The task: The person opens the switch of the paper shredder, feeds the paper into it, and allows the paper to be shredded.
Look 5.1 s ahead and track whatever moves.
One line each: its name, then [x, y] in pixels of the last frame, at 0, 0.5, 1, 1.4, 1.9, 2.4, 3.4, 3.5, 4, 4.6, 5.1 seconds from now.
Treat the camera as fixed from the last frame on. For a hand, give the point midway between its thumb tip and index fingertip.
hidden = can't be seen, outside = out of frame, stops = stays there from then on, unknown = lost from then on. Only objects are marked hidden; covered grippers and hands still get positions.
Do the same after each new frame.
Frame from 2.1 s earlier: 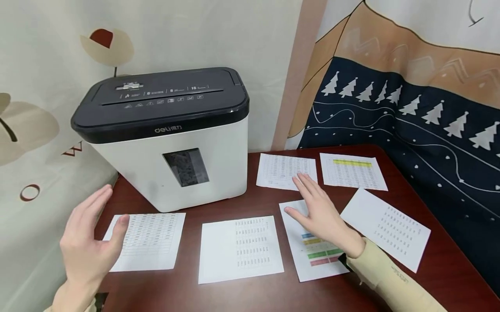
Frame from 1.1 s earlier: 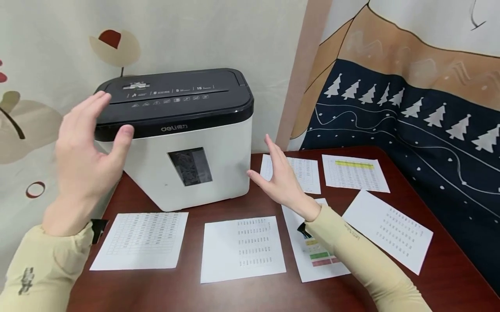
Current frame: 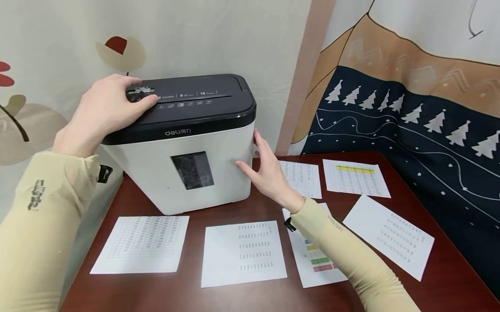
left hand: [137, 87] [142, 92] [145, 93] [147, 92] [149, 93] [139, 94] [176, 198] [185, 206] [212, 229] [213, 237] [211, 236]
right hand: [239, 146] [240, 144] [240, 142] [238, 142] [239, 143] [244, 154] [258, 209] [259, 213] [261, 231] stops

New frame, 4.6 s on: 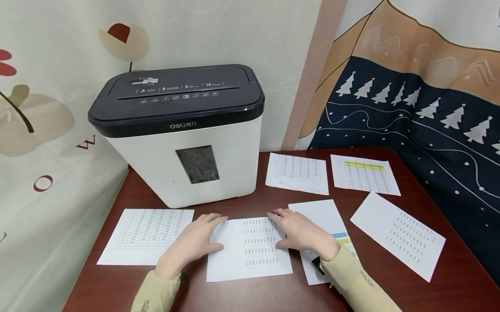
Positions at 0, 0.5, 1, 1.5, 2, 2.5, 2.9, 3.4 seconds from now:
white sheet with rows of black text: [249, 248] [249, 246] [250, 235] [251, 211] [248, 206] [242, 183] [223, 154] [196, 96]
left hand: [218, 232] [216, 232] [215, 215] [211, 212] [204, 210] [188, 195] [155, 163] [110, 112]
right hand: [265, 230] [266, 227] [275, 217] [284, 208] [282, 201] [279, 174] [273, 141] [263, 85]

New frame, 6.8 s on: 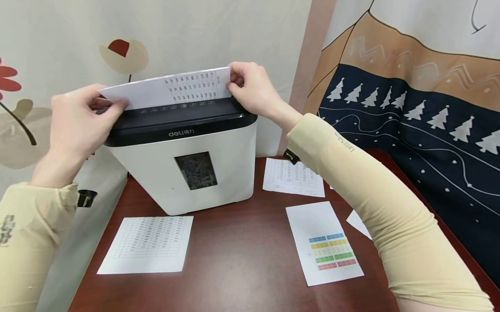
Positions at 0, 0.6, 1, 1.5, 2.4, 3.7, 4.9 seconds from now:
white sheet with a printed grid table: [149, 244] [149, 244] [149, 244] [149, 244] [149, 244] [151, 245] [211, 245]
left hand: [116, 99] [114, 98] [98, 104] [83, 134] [118, 194] [139, 228] [193, 234]
right hand: [220, 82] [219, 83] [215, 96] [200, 120] [179, 194] [181, 247] [235, 233]

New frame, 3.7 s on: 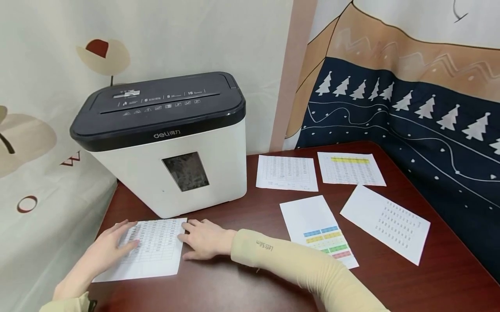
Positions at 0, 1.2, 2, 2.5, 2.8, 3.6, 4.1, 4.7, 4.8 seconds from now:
white sheet with a printed grid table: [143, 250] [205, 246] [234, 244] [241, 232] [239, 220] [240, 201] [238, 197] [236, 192] [235, 187]
left hand: [130, 233] [186, 236] [208, 231] [203, 214] [204, 214] [200, 204] [196, 202] [190, 198] [186, 195]
right hand: [174, 250] [229, 233] [253, 224] [261, 214] [263, 207] [266, 197] [268, 194] [269, 188] [268, 184]

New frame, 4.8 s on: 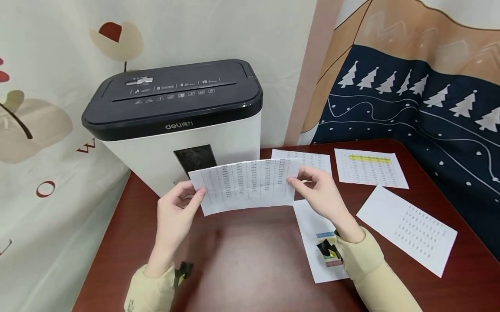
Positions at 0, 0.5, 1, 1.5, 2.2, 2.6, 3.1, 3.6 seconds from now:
white sheet with a printed grid table: [248, 185] [239, 163] [228, 143] [214, 120] [193, 83] [178, 65] [167, 44] [168, 46]
left hand: [197, 189] [181, 170] [163, 152] [148, 133] [116, 97] [95, 76] [85, 57] [84, 54]
right hand: [282, 182] [280, 155] [276, 133] [266, 108] [255, 70] [244, 46] [233, 30] [233, 30]

